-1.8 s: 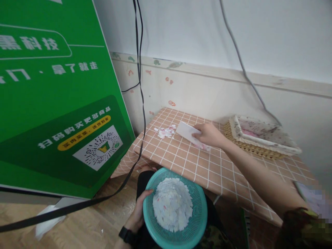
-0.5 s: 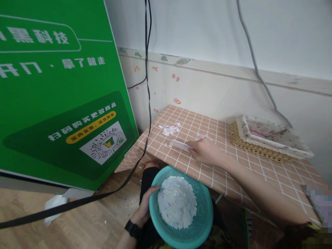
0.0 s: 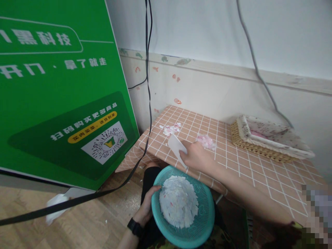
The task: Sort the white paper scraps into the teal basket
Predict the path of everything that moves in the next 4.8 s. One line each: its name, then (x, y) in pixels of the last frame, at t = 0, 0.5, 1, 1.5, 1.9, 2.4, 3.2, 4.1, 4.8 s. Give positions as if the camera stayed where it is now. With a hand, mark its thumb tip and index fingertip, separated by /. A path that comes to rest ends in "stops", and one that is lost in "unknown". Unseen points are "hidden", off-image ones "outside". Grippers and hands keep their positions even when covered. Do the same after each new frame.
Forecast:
white plastic scraper card: (177, 149) (174, 143) (177, 148) (175, 120) (182, 121) (184, 127) (188, 131) (188, 134) (184, 140)
teal basket with paper scraps: (183, 207) (186, 207) (168, 194) (166, 192) (172, 200) (173, 198) (175, 196) stops
left hand: (161, 186)/(165, 187) (162, 187)/(167, 189) (147, 182)/(151, 182) (145, 179)/(148, 180) (150, 186)/(154, 187) (151, 187)/(155, 186) (153, 184)/(156, 184) stops
right hand: (182, 151)/(181, 149) (183, 149)/(179, 146) (191, 154)/(182, 152) (183, 123)/(178, 121) (188, 122)/(184, 123) (189, 128)/(184, 126) (194, 131)/(189, 131) (198, 132)/(193, 133) (194, 144)/(190, 145)

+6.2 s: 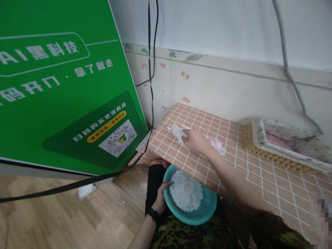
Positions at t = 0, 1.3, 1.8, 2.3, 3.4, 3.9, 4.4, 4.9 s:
white plastic scraper card: (179, 133) (181, 146) (177, 148) (167, 152) (203, 140) (194, 140) (197, 145) (193, 147)
right hand: (185, 137)/(183, 137) (189, 148)/(187, 149) (183, 157)/(178, 150) (175, 157)/(173, 156) (209, 142)/(207, 144) (201, 141)/(199, 143) (202, 146)/(200, 148) (200, 146)/(196, 147)

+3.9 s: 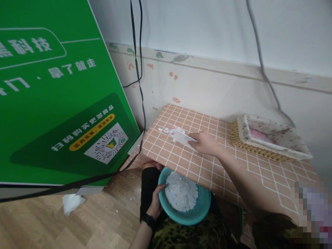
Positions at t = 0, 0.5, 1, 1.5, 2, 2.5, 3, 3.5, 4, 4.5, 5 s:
white plastic scraper card: (185, 140) (188, 145) (184, 147) (184, 145) (182, 145) (179, 143) (181, 144) (179, 144) (181, 148) (183, 144) (178, 141)
right hand: (192, 141)/(190, 142) (193, 146)/(191, 147) (191, 146)/(188, 147) (189, 144)/(187, 146) (188, 145)/(185, 145) (187, 145)/(185, 147) (190, 146)/(191, 149) (188, 148)/(187, 150) (190, 150)/(190, 153) (188, 149)/(189, 152) (182, 147)/(183, 148)

